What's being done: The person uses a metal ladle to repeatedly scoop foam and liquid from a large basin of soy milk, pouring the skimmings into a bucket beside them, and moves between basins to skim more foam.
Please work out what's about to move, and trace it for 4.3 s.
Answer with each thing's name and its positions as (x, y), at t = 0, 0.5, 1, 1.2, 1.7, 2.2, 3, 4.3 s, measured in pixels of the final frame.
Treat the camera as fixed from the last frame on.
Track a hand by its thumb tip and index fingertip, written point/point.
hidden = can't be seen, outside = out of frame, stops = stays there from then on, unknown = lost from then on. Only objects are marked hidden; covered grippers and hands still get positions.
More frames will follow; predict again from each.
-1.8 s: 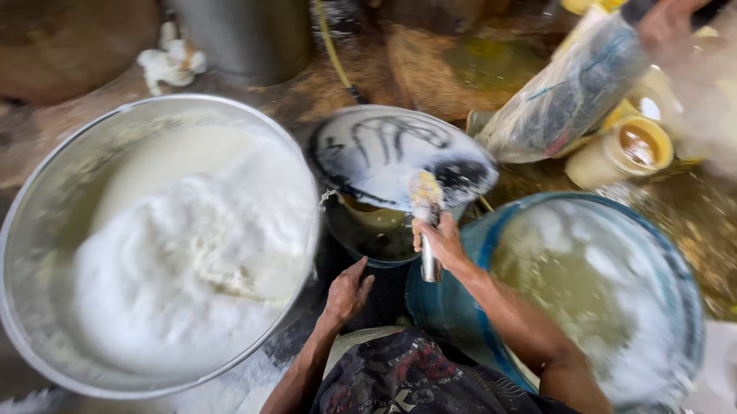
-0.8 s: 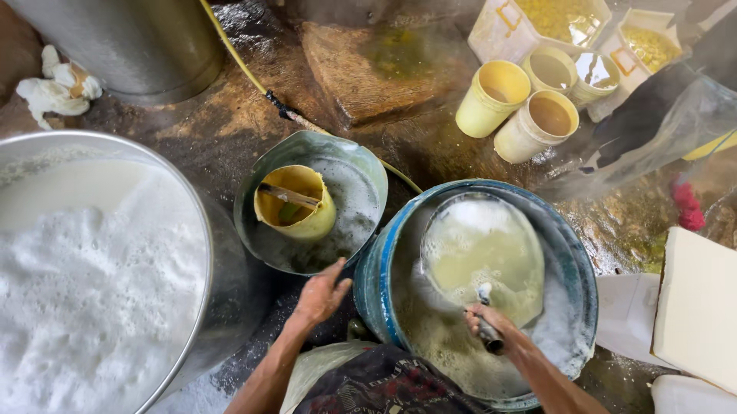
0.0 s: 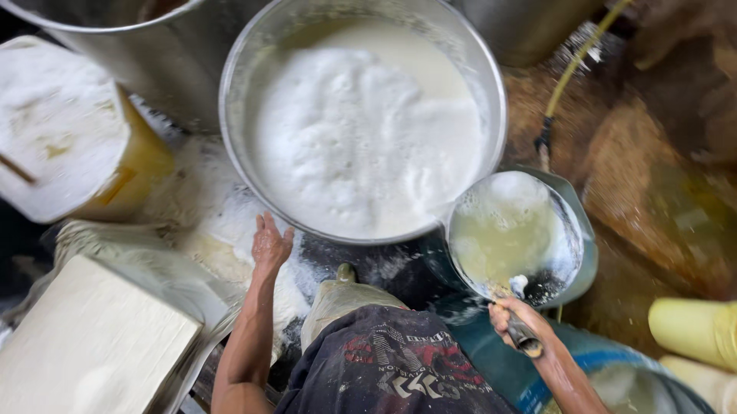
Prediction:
wide metal ladle with short handle: (515, 245) (470, 136) (394, 44) (342, 45) (285, 80) (354, 105) (425, 110) (354, 106)
left hand: (293, 229)/(266, 211) (317, 231)/(281, 222) (310, 234)/(275, 233) (306, 234)/(272, 233) (300, 229)/(265, 229) (305, 224)/(268, 223) stops
right hand: (498, 300)/(495, 308) (475, 190)/(474, 194) (414, 69)/(418, 72) (364, 65)/(368, 68) (305, 90)/(308, 71) (375, 119)/(379, 85) (432, 143)/(433, 148) (372, 120)/(377, 86)

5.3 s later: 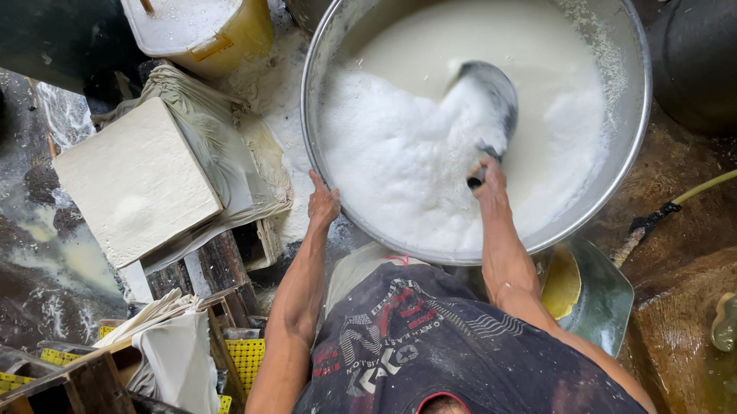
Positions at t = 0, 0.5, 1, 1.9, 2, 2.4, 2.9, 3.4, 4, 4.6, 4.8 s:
wide metal ladle with short handle: (488, 113) (410, 31) (432, 86) (504, 154) (487, 140) (448, 62) (405, 65) (474, 107) (509, 163) (451, 73) (417, 45)
right hand: (480, 148)/(478, 154) (428, 57)/(434, 52) (446, 108)/(466, 71) (503, 192)/(521, 174) (490, 180)/(508, 164) (454, 96)/(465, 86) (422, 81)/(431, 38) (478, 125)/(497, 86) (512, 200)/(538, 183) (456, 107)/(465, 97) (434, 69)/(452, 48)

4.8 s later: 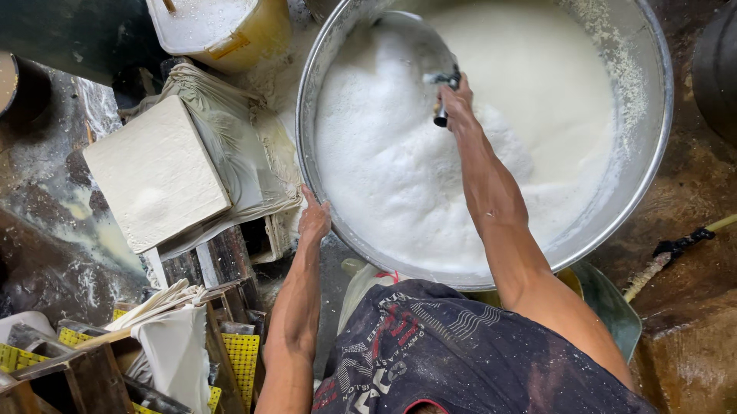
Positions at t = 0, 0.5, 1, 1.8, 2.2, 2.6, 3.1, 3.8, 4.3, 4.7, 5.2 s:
wide metal ladle with short handle: (419, 54) (426, 98) (498, 153) (480, 104) (401, 48) (428, 95) (492, 159) (485, 272) outside outside outside
left hand: (329, 200)/(298, 180) (332, 199)/(301, 178) (341, 192)/(307, 170) (331, 201)/(300, 180) (329, 200)/(300, 180) (332, 191)/(302, 177) (348, 184)/(348, 198) (347, 245)/(349, 224) (398, 314)/(412, 293) (413, 352)/(429, 338) (444, 335)/(461, 319)
right hand: (436, 80)/(457, 57) (440, 117)/(450, 71) (499, 178)/(532, 139) (475, 144)/(475, 147) (428, 74)/(439, 51) (437, 115)/(451, 76) (487, 181)/(518, 147) (435, 369)/(482, 352) outside outside outside

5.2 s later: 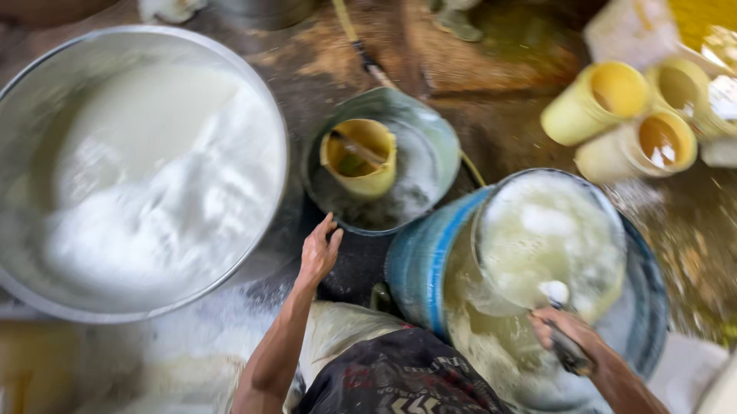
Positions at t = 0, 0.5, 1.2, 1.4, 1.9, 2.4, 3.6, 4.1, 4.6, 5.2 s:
wide metal ladle with short handle: (549, 251) (409, 197) (419, 134) (520, 196) (557, 294) (545, 231) (406, 131) (577, 282) (535, 264) (447, 179)
left hand: (340, 231)/(329, 213) (270, 227)/(255, 213) (299, 198)/(295, 188) (366, 205)/(365, 188) (429, 246)/(429, 229) (322, 215)/(309, 199) (317, 201)/(308, 187) (439, 248)/(440, 230) (421, 225)/(420, 209) (253, 261)/(251, 264)
right hand: (534, 311)/(534, 320) (434, 254)/(435, 262) (400, 191)/(403, 190) (477, 234)/(481, 231) (505, 311)/(500, 316) (523, 286)/(522, 293) (393, 187)/(396, 187) (550, 309)/(549, 323) (500, 287)/(498, 292) (450, 236)/(449, 244)

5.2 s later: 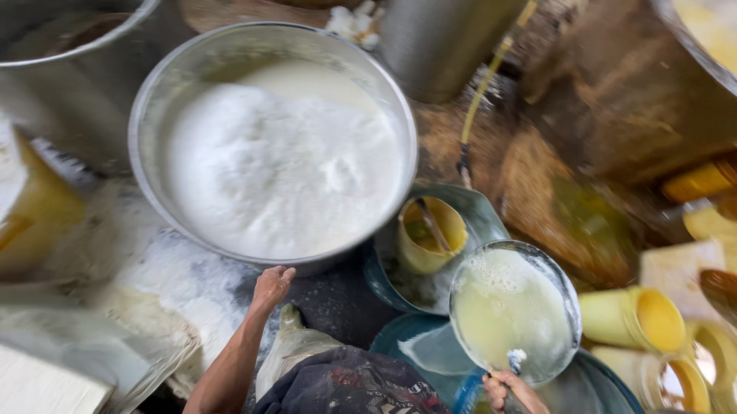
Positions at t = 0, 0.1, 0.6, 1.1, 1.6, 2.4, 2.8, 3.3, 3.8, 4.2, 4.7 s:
wide metal ladle with short handle: (514, 315) (482, 288) (406, 193) (357, 99) (231, 102) (252, 140) (317, 132) (332, 132) (225, 114) (229, 149) (309, 142)
left hand: (293, 268)/(286, 269) (268, 265)/(260, 270) (242, 251)/(216, 251) (252, 262)/(211, 265) (237, 274)/(194, 277) (217, 254)/(185, 258) (236, 249)/(190, 253) (243, 269)/(195, 274) (238, 275)/(190, 281) (237, 270)/(186, 275) (240, 260)/(190, 263)
right hand: (488, 369)/(482, 375) (463, 340)/(457, 349) (403, 242)/(405, 252) (370, 118)/(380, 115) (250, 109)/(254, 110) (261, 146)/(265, 121) (322, 137)/(334, 121) (344, 160)/(352, 166) (249, 123)/(252, 129) (250, 154)/(248, 125) (324, 150)/(329, 121)

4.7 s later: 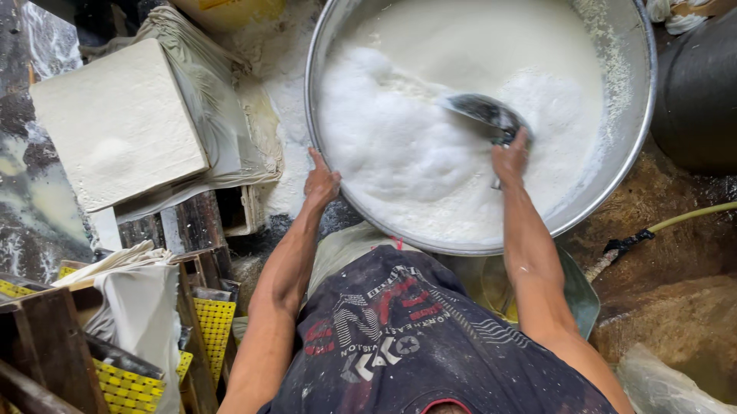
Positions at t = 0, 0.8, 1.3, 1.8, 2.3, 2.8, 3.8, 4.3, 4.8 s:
wide metal ladle with short handle: (488, 116) (501, 111) (448, 15) (439, 60) (508, 121) (503, 156) (412, 41) (468, 96) (517, 159)
left hand: (339, 170)/(305, 140) (338, 172)/(303, 143) (331, 177)/(296, 151) (334, 174)/(299, 145) (341, 169)/(304, 140) (341, 171)/(305, 140) (328, 179)/(292, 149) (334, 172)/(299, 142) (339, 169)/(305, 139)
right hand: (494, 136)/(531, 111) (489, 142)/(486, 153) (455, 35)/(461, 34) (446, 82)/(475, 45) (511, 138)/(552, 115) (499, 192)/(506, 188) (426, 57)/(446, 25) (472, 115)/(497, 84) (516, 185)/(534, 177)

